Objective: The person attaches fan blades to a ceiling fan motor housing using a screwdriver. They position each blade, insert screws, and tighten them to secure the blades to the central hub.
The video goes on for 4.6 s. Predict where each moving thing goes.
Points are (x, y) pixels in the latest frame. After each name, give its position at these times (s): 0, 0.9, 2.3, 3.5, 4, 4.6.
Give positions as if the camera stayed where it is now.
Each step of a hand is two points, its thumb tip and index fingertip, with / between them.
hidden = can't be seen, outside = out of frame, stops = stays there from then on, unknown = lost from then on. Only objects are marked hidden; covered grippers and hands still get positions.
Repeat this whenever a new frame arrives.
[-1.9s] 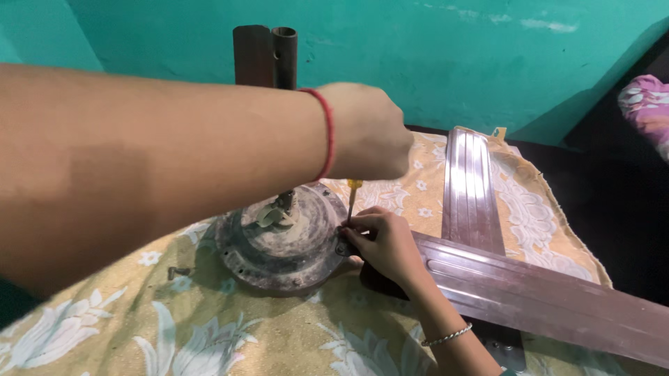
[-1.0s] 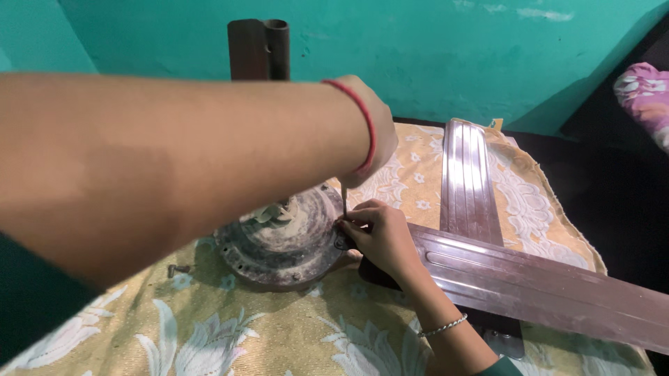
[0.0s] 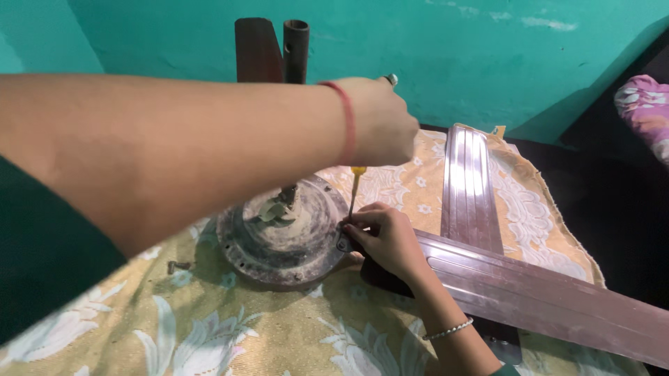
yellow-handled screwdriver: (359, 172) (361, 184) (356, 181) (357, 195) (348, 178) (345, 207)
left hand: (369, 149)/(365, 148) (378, 155)/(373, 157) (362, 154)/(370, 145) (386, 169)/(378, 172) (343, 164)/(354, 149) (341, 181)/(352, 171)
right hand: (348, 229)/(347, 221) (347, 228)/(348, 219) (400, 302)/(378, 214) (394, 306)/(374, 211) stops

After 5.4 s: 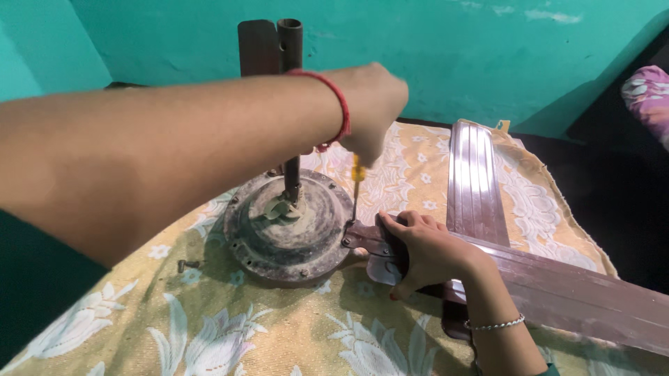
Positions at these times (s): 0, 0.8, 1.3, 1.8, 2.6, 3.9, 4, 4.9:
yellow-handled screwdriver: (358, 170) (376, 137) (376, 136) (369, 136) (368, 144) (361, 164) (361, 166) (254, 125)
left hand: (361, 162)/(360, 132) (406, 124)/(391, 102) (406, 138)/(407, 103) (396, 126)/(395, 89) (400, 117)/(384, 95) (397, 135)/(394, 101) (396, 137)/(393, 103) (264, 62)/(239, 29)

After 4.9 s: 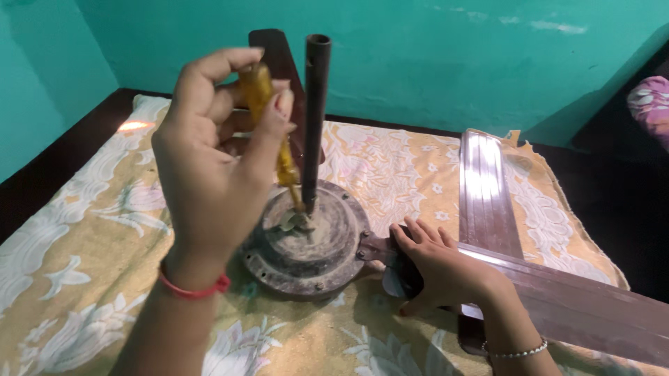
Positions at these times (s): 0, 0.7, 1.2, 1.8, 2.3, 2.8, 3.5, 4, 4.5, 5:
yellow-handled screwdriver: (282, 157) (184, 253) (165, 258) (120, 269) stops
ceiling fan motor with downrod and attached blades: (305, 232) (305, 232) (305, 232) (307, 244) (306, 243) (313, 240) (315, 232) (319, 236) (294, 228) (313, 232)
left hand: (288, 88)/(263, 55) (180, 207)/(167, 211) (208, 202)/(187, 191) (335, 161)/(354, 185) (327, 166)/(340, 179) (336, 155)/(338, 187) (341, 145)/(347, 166) (348, 167)/(348, 170) (325, 245)/(293, 196) (311, 224)/(312, 196)
right hand: (407, 321)/(392, 222) (325, 318)/(335, 235) (343, 308)/(362, 289) (418, 275)/(391, 275) (416, 239)/(395, 244) (402, 232)/(379, 235) (384, 207)/(379, 195) (392, 205)/(380, 203) (396, 245)/(402, 220) (379, 256)/(389, 227)

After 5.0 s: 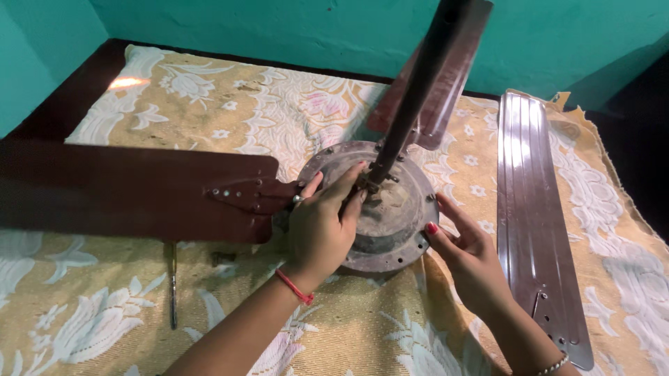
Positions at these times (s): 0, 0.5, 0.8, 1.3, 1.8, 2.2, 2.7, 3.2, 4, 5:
pair of small dark screws: (223, 258) (223, 258) hidden hidden hidden hidden hidden hidden (236, 265) (249, 137)
left hand: (362, 194)/(365, 162) (395, 165)/(398, 144) (381, 154)/(381, 141) (392, 161)/(391, 142) (389, 160)/(384, 138) (405, 191)/(362, 138) (395, 221)/(349, 154) (220, 291)/(237, 229) (221, 283)/(236, 265) (260, 135)/(260, 130)
right hand: (432, 230)/(437, 198) (428, 232)/(427, 200) (430, 200)/(422, 179) (437, 202)/(422, 188) (492, 235)/(548, 204) (499, 231)/(564, 217) (467, 226)/(501, 173) (382, 139)/(374, 117) (377, 139)/(382, 136) (359, 214)/(411, 145)

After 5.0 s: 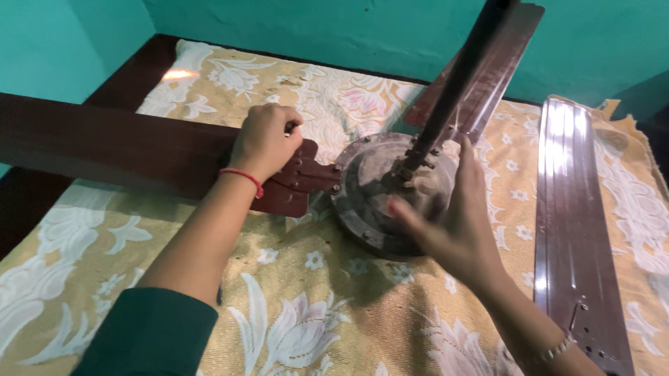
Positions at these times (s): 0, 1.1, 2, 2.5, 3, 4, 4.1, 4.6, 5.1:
yellow-handled screwdriver: (222, 177) (222, 177) (222, 177) (222, 177) (222, 177) (222, 177) (222, 177) (219, 184) (229, 117)
brown fan blade: (575, 221) (575, 221) (589, 229) (581, 227) (589, 225) (629, 185) (613, 189) (582, 197) (594, 198)
pair of small dark screws: (290, 127) hidden (526, 219) (518, 215) stops
left hand: (299, 126)/(299, 122) (334, 161)/(341, 147) (522, 241)/(519, 245) (562, 282)/(535, 264) (557, 287)/(542, 252) (489, 193)/(484, 170) (467, 188)/(467, 175) (220, 172)/(203, 174) (233, 70)/(226, 74)
right hand: (392, 208)/(449, 144) (474, 222)/(493, 177) (537, 248)/(619, 243) (545, 238)/(611, 254) (568, 215)/(572, 245) (612, 201)/(611, 193) (610, 200)/(612, 194) (596, 202)/(598, 201) (591, 205)/(593, 204)

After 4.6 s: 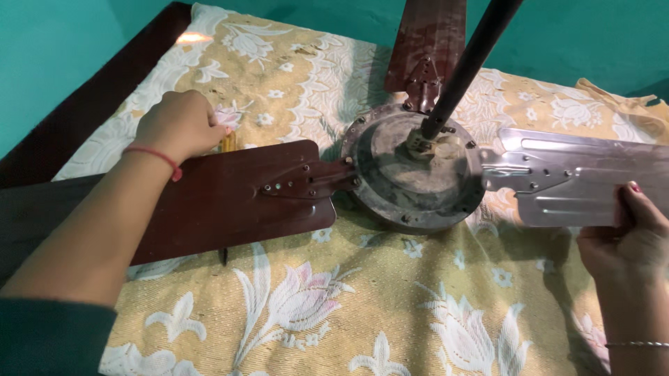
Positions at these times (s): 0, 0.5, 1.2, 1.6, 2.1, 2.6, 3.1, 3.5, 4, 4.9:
yellow-handled screwdriver: (228, 145) (237, 70) (429, 234) (458, 242) (449, 244) (431, 261) (432, 259) (433, 257) (432, 259) (437, 262)
brown fan blade: (617, 183) (630, 184) outside outside (643, 297) (651, 324) (652, 321) (650, 320) (651, 322) (638, 309)
left hand: (228, 133)/(211, 134) (242, 17)/(235, 23) (517, 231)/(507, 223) (514, 240)/(512, 230) (520, 260)/(503, 240) (504, 272)/(491, 259) (511, 261)/(509, 237) (505, 258)/(507, 234) (508, 256)/(500, 245) (507, 259)/(497, 248)
right hand: (631, 190)/(634, 189) (625, 192)/(628, 191) (629, 249)/(631, 247) (592, 298)/(576, 309) (567, 321)/(546, 217) (565, 353)/(555, 241) (565, 350)/(555, 238) (566, 352)/(557, 240) (568, 354)/(561, 245) (551, 208)/(543, 197)

